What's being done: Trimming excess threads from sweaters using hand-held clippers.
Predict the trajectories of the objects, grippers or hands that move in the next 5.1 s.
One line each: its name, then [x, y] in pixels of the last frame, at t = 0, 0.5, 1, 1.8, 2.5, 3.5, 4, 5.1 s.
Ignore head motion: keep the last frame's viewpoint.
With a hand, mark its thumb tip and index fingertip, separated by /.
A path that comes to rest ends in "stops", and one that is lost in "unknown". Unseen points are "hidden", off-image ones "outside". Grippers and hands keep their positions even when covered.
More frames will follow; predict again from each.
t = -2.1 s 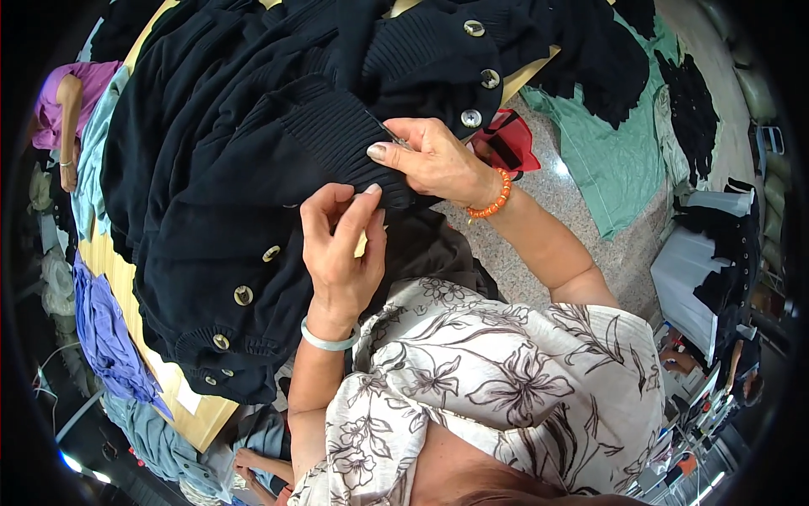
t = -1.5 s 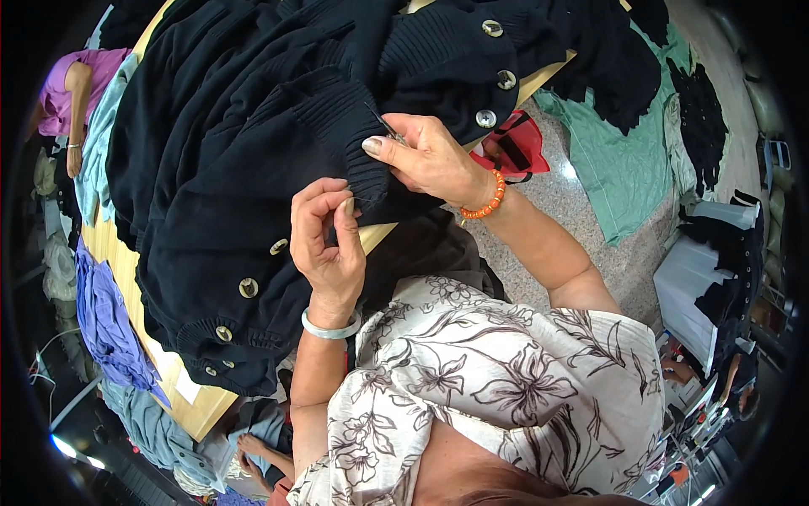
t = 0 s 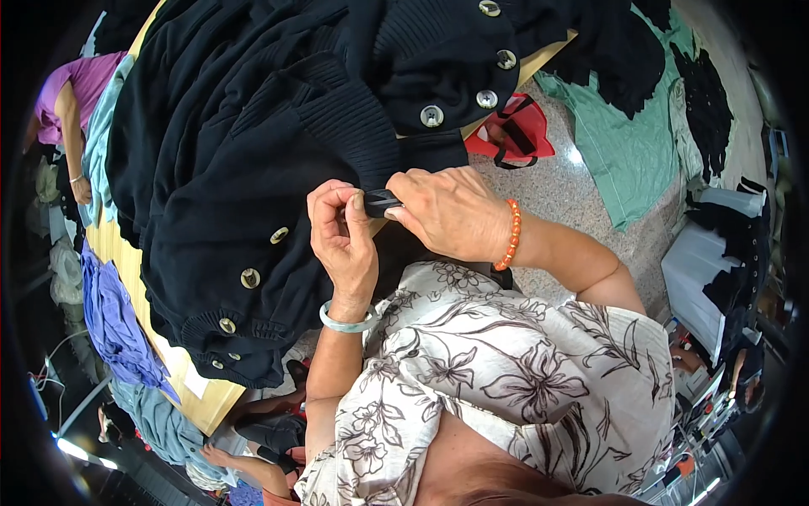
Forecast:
small thread clippers: [382, 201] [371, 200] [445, 140] [423, 106] [427, 110] [449, 39] [455, 38] [467, 2]
black buttoned cardigan: [265, 177] [266, 177] [274, 181] [275, 171] [257, 189] [261, 188] [272, 183] [268, 216]
left hand: [357, 195]/[358, 194] [351, 196]/[351, 196] [392, 267]/[378, 270] [348, 201]/[341, 195] [391, 193]/[366, 181] [379, 143]/[370, 120] [423, 223]/[405, 226] [234, 337]/[214, 323]
right hand: [396, 212]/[405, 190] [379, 209]/[397, 197] [413, 163]/[432, 143] [401, 128]/[401, 119] [403, 129]/[404, 116] [430, 54]/[423, 48] [438, 55]/[432, 47] [451, 13]/[441, 2]

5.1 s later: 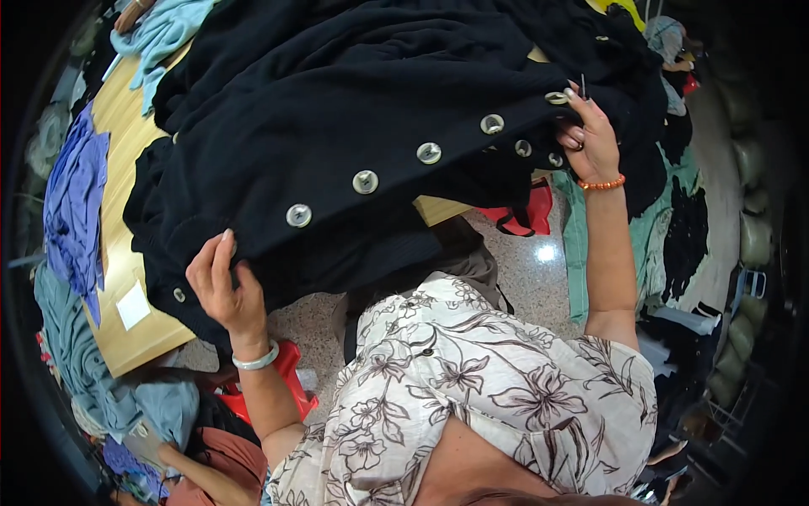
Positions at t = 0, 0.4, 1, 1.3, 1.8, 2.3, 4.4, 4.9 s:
small thread clippers: [583, 91] [585, 96] [571, 107] [560, 115] [556, 75] [550, 38] hidden hidden
black buttoned cardigan: [348, 158] [337, 166] [381, 143] [354, 149] [247, 141] [376, 118] stops
black buttoned cardigan: hidden hidden hidden hidden hidden hidden outside [411, 69]
left hand: [231, 265]/[228, 232] [227, 271]/[222, 240] [218, 268]/[214, 238] [209, 264]/[204, 231] [54, 189]/[50, 173] [183, 242]/[173, 209] unknown
right hand: [570, 92]/[565, 82] [572, 97]/[568, 87] [556, 110]/[551, 101] [547, 118]/[543, 113] outside [542, 41]/[533, 42] unknown

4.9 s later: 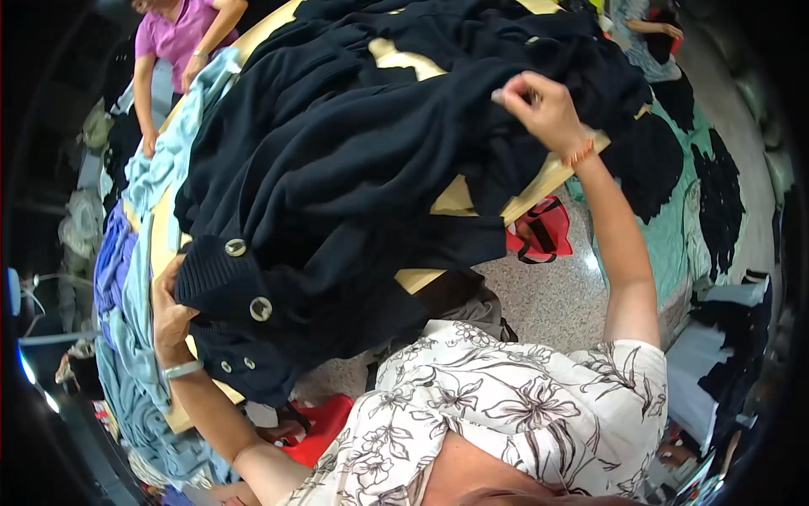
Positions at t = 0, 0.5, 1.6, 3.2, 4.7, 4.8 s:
small thread clippers: hidden hidden [434, 160] outside [379, 66] [366, 68]
black buttoned cardigan: [348, 171] [280, 303] [340, 203] [388, 68] [328, 250] [326, 253]
left hand: [206, 297]/[199, 256] [118, 400]/[103, 347] [355, 212]/[336, 168] unknown
right hand: [501, 96]/[509, 97] [359, 284]/[313, 245] [423, 166]/[420, 149] outside [347, 85]/[373, 77] [335, 91]/[360, 80]

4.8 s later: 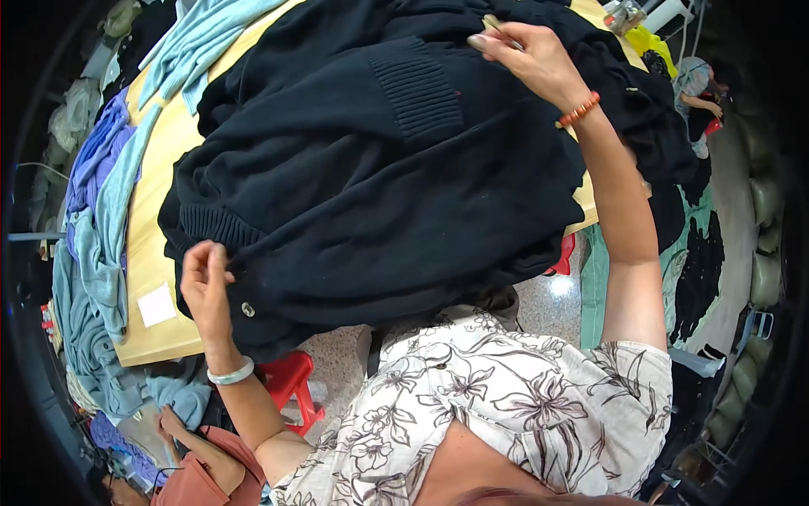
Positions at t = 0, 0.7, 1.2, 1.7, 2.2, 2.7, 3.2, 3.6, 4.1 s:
small thread clippers: [509, 39] outside [516, 45] [567, 131] [591, 126] [603, 148] [600, 158] [598, 164] [401, 256]
black buttoned cardigan: [386, 202] [395, 138] [409, 167] [402, 180] [386, 189] [380, 195] stops
left hand: [215, 247]/[212, 241] [156, 198]/[138, 181] [269, 274]/[264, 225] [279, 280]/[290, 261] [289, 290]/[295, 264] [306, 306]/[320, 270] [304, 305]/[317, 287] [313, 296]/[319, 286] [303, 295]/[301, 290]
right hand: [474, 44]/[489, 46] outside [573, 95]/[566, 94] [548, 133]/[550, 120] [570, 124]/[568, 124] [583, 139]/[580, 135] [580, 146]/[576, 142] [575, 156]/[571, 149] [410, 269]/[405, 243]

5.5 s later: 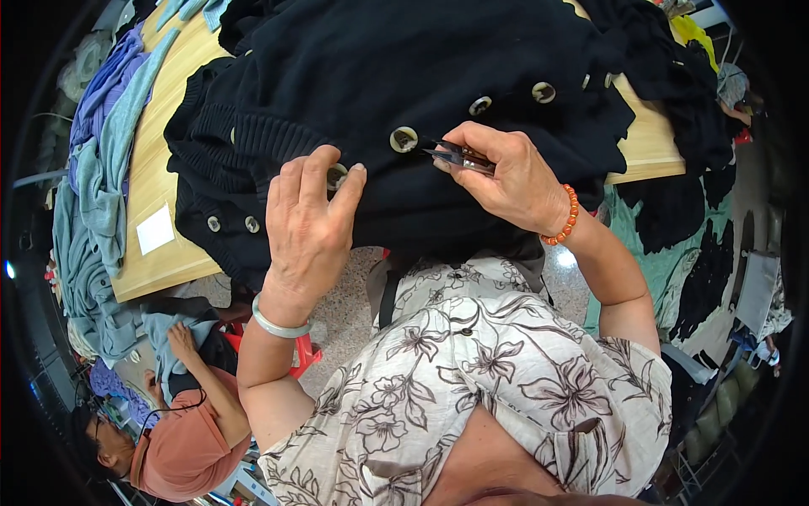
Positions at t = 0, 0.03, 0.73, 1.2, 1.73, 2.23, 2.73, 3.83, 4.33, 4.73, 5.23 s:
small thread clippers: [458, 156] [458, 156] [424, 164] [440, 163] [410, 179] [389, 192] [384, 190] [510, 132] [464, 160] [450, 161] [453, 161]
left hand: [342, 197]/[354, 168] [342, 197]/[353, 170] [328, 224]/[327, 220] [337, 202]/[376, 183] [364, 203]/[372, 201] [376, 207]/[379, 204] [383, 201]/[386, 202] [373, 170]/[367, 136] [358, 193]/[362, 169] [421, 198]/[386, 173] [422, 171]/[391, 155]
right hand: [455, 166]/[450, 152] [454, 167]/[450, 153] [423, 186]/[427, 153] [437, 184]/[440, 151] [408, 195]/[419, 173] [398, 204]/[401, 178] [404, 194]/[409, 169] [498, 135]/[495, 115] [450, 166]/[444, 120] [453, 153]/[437, 133] [438, 156]/[436, 135]

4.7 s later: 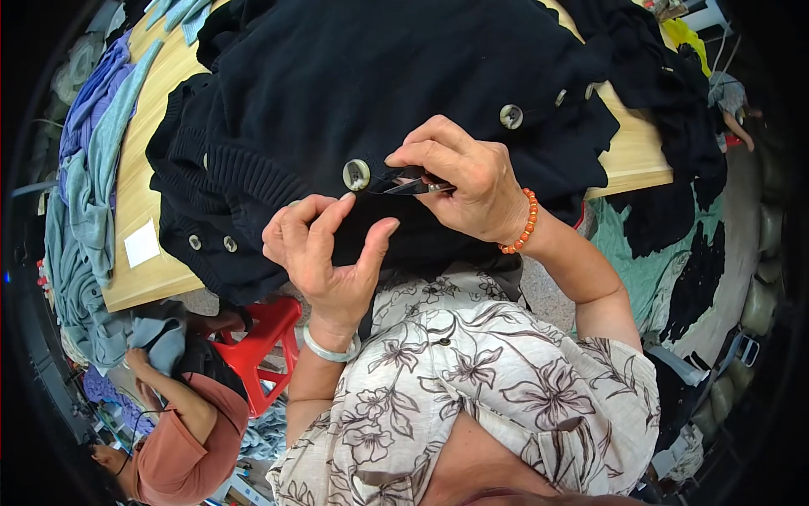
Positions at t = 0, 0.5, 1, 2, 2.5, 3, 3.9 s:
small thread clippers: [415, 185] [417, 185] [417, 184] [405, 204] [395, 203] [394, 200] [474, 141]
left hand: [388, 222]/[350, 200] [387, 195]/[355, 182] [370, 187]/[360, 178] [364, 213]/[358, 206] [363, 215]/[355, 209] [364, 214]/[357, 210] [417, 288]/[394, 292]
right hand: [420, 175]/[399, 158] [403, 180]/[399, 160] [407, 179]/[398, 161] [396, 223]/[414, 216] [392, 224]/[408, 203] [391, 220]/[407, 201] [452, 154]/[467, 148]

